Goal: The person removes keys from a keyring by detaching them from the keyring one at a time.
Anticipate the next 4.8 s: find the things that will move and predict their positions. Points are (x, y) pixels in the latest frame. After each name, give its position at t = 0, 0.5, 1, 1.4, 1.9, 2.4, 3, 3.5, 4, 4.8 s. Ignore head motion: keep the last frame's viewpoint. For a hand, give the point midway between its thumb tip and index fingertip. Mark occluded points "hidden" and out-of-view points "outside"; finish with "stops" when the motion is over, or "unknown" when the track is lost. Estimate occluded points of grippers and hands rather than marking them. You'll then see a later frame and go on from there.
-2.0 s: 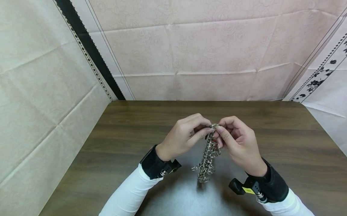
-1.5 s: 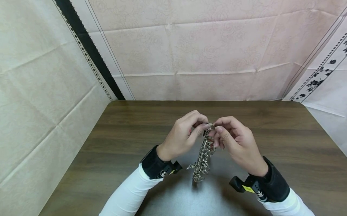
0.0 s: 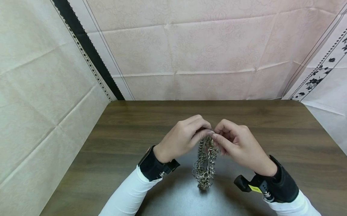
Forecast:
right hand: (212, 138) (211, 135) (214, 132) (216, 131) (214, 130) stops

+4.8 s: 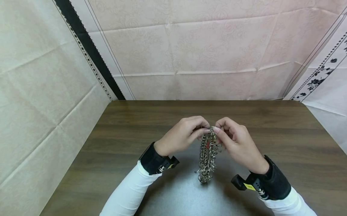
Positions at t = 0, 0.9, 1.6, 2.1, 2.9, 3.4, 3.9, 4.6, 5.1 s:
black key with red and green charms: hidden hidden hidden (198, 130) (184, 125) (184, 126) (184, 131) (183, 139) (180, 143)
key with yellow tag: hidden hidden hidden hidden hidden (193, 146) (193, 145) (195, 149) (206, 162)
left hand: (208, 132) (207, 130) (207, 131) (199, 124) (186, 112) (185, 114) (184, 123) (184, 135) (192, 135)

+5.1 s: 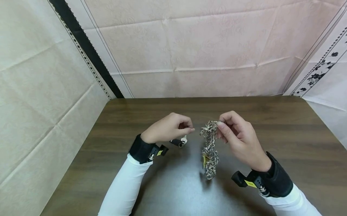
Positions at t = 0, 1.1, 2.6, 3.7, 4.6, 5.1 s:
large metal key organizer ring: (210, 151) (208, 150) (204, 149) (201, 149) (202, 149) (204, 150)
key with yellow tag: (205, 161) (200, 151) hidden hidden (193, 127) (194, 127)
left hand: (191, 133) (200, 144) (202, 127) (204, 127) (206, 129) (206, 129)
right hand: (217, 126) (220, 124) (214, 125) (208, 130) stops

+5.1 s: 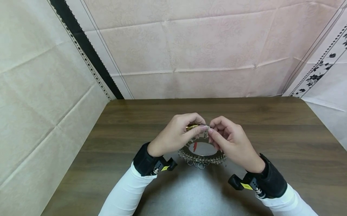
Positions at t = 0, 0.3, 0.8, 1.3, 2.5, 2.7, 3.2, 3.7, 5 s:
key with yellow tag: (194, 127) (193, 126) (193, 126) (194, 127) (196, 129) (196, 129) (200, 131) (204, 138) (209, 140)
left hand: (205, 129) (205, 128) (204, 128) (205, 127) (205, 129) (204, 129) (205, 131) (208, 138) (205, 128)

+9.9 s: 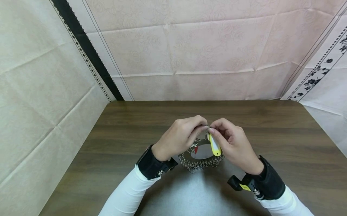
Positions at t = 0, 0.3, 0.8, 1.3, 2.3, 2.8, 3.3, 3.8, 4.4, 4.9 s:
large metal key organizer ring: (201, 152) (202, 152) (201, 151) (200, 151) (201, 151) (199, 150) (200, 150) (200, 152) (197, 150) (198, 145)
key with yellow tag: (215, 145) (215, 144) (214, 144) (213, 144) (216, 145) (212, 145) (215, 145) (215, 145) (214, 144) (222, 137)
left hand: (206, 128) (205, 127) (204, 125) (205, 126) (204, 127) (204, 125) (205, 127) (205, 127) (203, 123) (200, 120)
right hand: (209, 131) (209, 130) (208, 129) (209, 129) (209, 130) (207, 130) (209, 130) (209, 130) (208, 129) (218, 124)

